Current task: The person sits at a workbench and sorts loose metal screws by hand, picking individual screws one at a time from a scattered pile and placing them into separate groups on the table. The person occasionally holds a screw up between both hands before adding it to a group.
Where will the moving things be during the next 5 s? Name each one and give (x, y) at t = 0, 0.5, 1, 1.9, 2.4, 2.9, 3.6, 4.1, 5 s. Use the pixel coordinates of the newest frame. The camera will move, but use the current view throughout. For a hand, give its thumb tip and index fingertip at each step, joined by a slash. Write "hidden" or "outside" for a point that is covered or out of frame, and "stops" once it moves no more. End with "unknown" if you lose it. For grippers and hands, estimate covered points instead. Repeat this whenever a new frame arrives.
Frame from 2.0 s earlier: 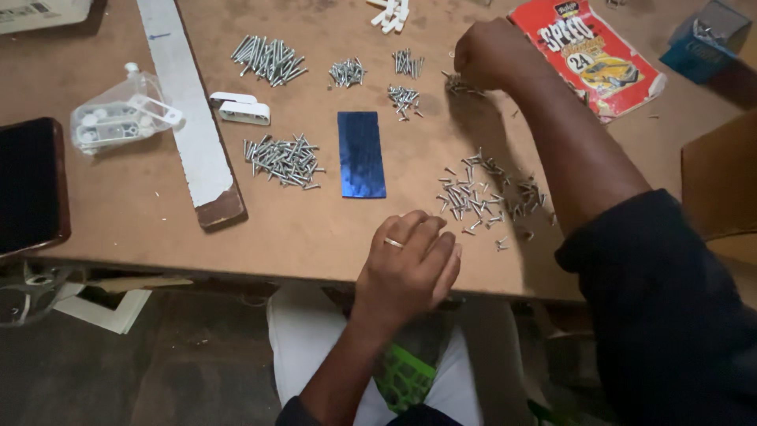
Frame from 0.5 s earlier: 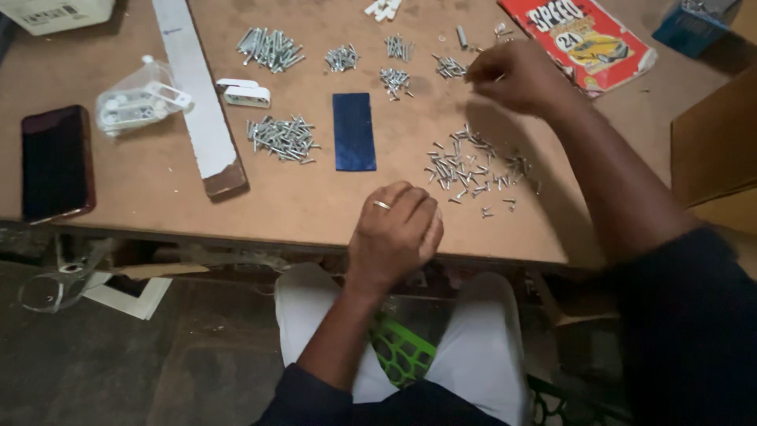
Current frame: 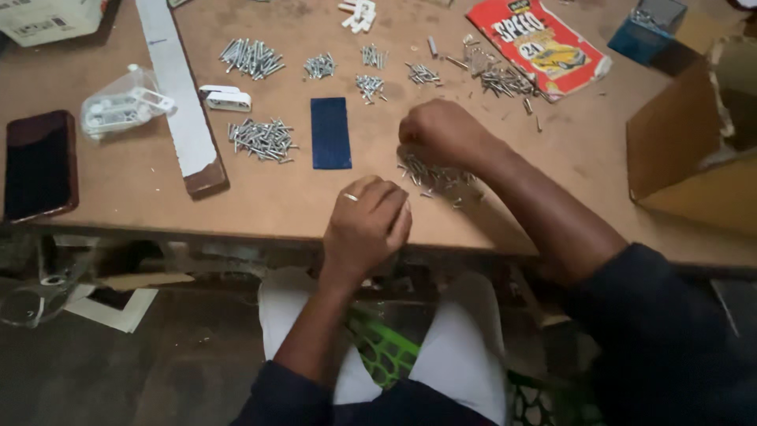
small silver screw: (504, 184) (504, 184) (504, 184) (509, 189) (501, 187) (501, 187) (501, 187) (489, 187) (467, 188)
left hand: (405, 208)/(402, 196) (402, 208)/(401, 194) (398, 211)/(399, 192) (400, 207)/(397, 194) (400, 207)/(398, 194) (401, 209)/(399, 195) (488, 205)/(492, 196) (494, 194)/(495, 190) (464, 197)/(465, 180)
right hand: (391, 151)/(396, 143) (575, 58)/(570, 70) (504, 188)/(504, 177) (503, 185)/(502, 181) (499, 165)/(493, 154) (506, 176)/(501, 168) (502, 182)/(494, 174) (512, 179)/(501, 167) (521, 187)/(503, 178)

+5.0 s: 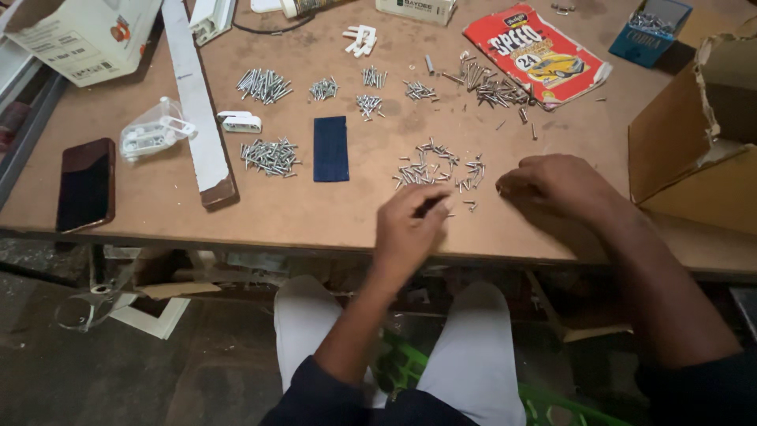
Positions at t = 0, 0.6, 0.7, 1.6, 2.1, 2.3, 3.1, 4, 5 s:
small silver screw: (451, 195) (435, 198) (434, 197) (410, 164) hidden hidden hidden hidden hidden
small silver screw: hidden hidden hidden hidden hidden hidden (514, 242) (506, 205) (478, 201)
left hand: (448, 204)/(450, 187) (429, 203)/(435, 190) (429, 202)/(435, 190) (404, 168)/(412, 149) (371, 87)/(381, 77) (375, 97)/(380, 85) (384, 174)/(392, 151) (401, 203)/(404, 187) (447, 221)/(448, 207)
right hand: (510, 193)/(492, 185) (457, 215)/(446, 207) (453, 214)/(443, 205) (472, 213)/(485, 207) (494, 215)/(489, 200) (498, 210)/(495, 203) (528, 191)/(517, 187) (516, 209)/(515, 201) (483, 209)/(484, 203)

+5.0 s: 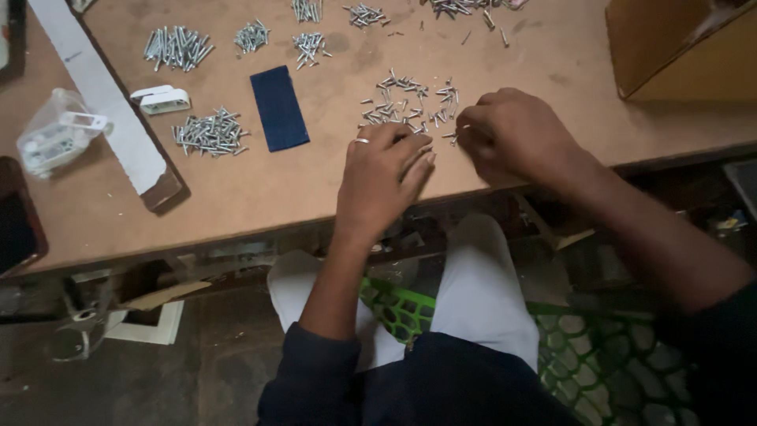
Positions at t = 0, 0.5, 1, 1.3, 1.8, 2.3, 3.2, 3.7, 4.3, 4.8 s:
small silver screw: (459, 130) (470, 121) (483, 109) (479, 186) (451, 236) (445, 262) (453, 254) (440, 247) (422, 264) (397, 212)
small silver screw: hidden hidden hidden hidden hidden hidden (420, 155) (416, 258) (430, 269) (399, 215)
left hand: (430, 160)/(428, 144) (426, 152)/(422, 135) (434, 123)/(426, 121) (432, 113)/(431, 112) (439, 117)/(434, 109) (443, 117)/(440, 118) (412, 170)/(407, 160) (406, 258)/(405, 252) (408, 260)/(428, 235) (393, 212)/(404, 190)
right hand: (466, 138)/(465, 131) (461, 141)/(473, 141) (494, 110)/(489, 107) (502, 184)/(490, 189) (460, 228)/(453, 235) (455, 258)/(450, 263) (462, 255)/(452, 253) (454, 246)/(441, 237) (448, 266)/(428, 251) (453, 310)/(441, 293)

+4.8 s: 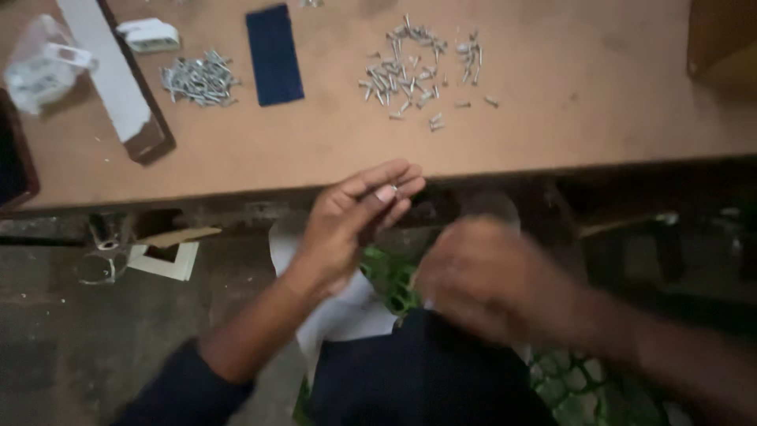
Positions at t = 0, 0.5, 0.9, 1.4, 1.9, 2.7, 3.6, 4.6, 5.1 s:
left hand: (389, 189)/(406, 164) outside outside outside (355, 28)/(362, 13) (381, 51)/(391, 26) (393, 49)/(408, 32) (357, 86)/(369, 68) (375, 102)/(377, 80)
right hand: (436, 308)/(424, 289) (468, 320)/(445, 313) (471, 317)/(443, 308) (473, 314)/(446, 306) (474, 310)/(449, 305) (471, 307)/(446, 300) (475, 306)/(455, 295) stops

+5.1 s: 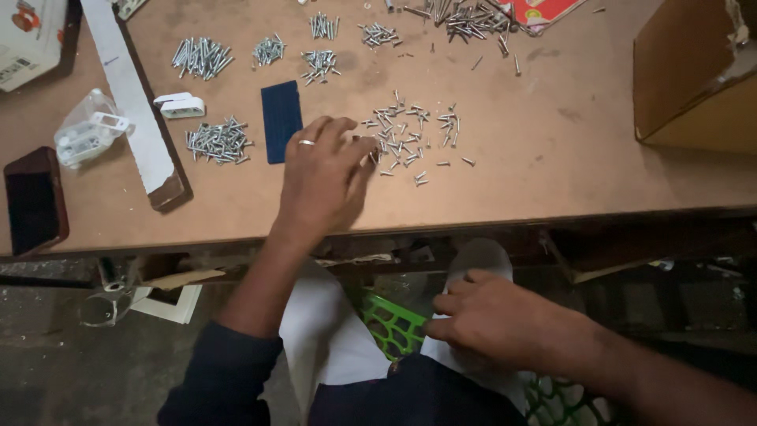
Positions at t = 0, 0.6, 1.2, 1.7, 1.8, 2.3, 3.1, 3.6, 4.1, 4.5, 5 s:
left hand: (368, 163)/(370, 145) (370, 163)/(372, 148) (374, 164)/(375, 155) (375, 161)/(373, 154) (375, 162)/(374, 153) (377, 159)/(376, 152) (380, 144)/(384, 135) (336, 111)/(337, 96) (308, 34)/(317, 30) (318, 40)/(307, 35) (307, 178)/(279, 141)
right hand: (460, 347)/(442, 338) (458, 347)/(436, 338) (456, 347)/(435, 341) (458, 345)/(434, 338) (458, 343)/(434, 336) (461, 347)/(433, 337) (458, 348)/(436, 340) (459, 345)/(436, 338) (462, 341)/(435, 331) stops

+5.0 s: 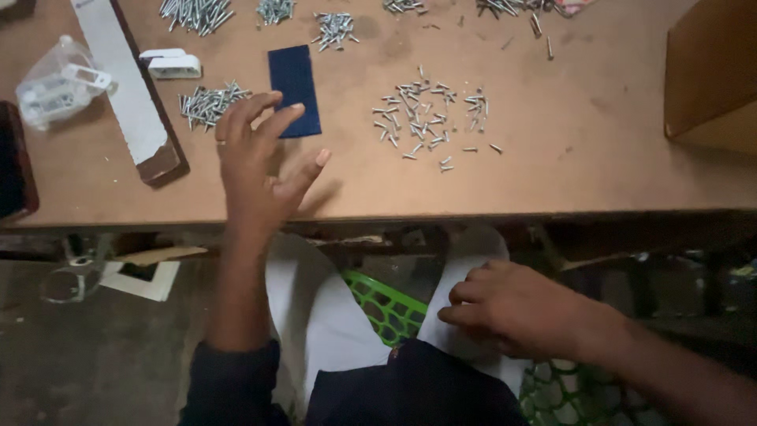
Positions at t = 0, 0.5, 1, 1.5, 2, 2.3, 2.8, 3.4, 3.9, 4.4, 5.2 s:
left hand: (324, 155)/(297, 112) (325, 150)/(292, 110) (322, 145)/(294, 112) (318, 142)/(293, 112) (314, 140)/(294, 115) (312, 140)/(293, 115) (312, 137)/(293, 114) (311, 136)/(299, 114) (308, 143)/(294, 119) (308, 140)/(291, 121) (305, 136)/(288, 120)
right hand: (488, 338)/(446, 321) (448, 134)/(444, 127) (442, 86)/(420, 66) (433, 121)/(424, 109) (429, 108)/(428, 95) (423, 112)/(425, 102) (435, 93)/(434, 84) (337, 22)/(342, 23) outside (507, 95)/(505, 79) (493, 124)/(483, 108)

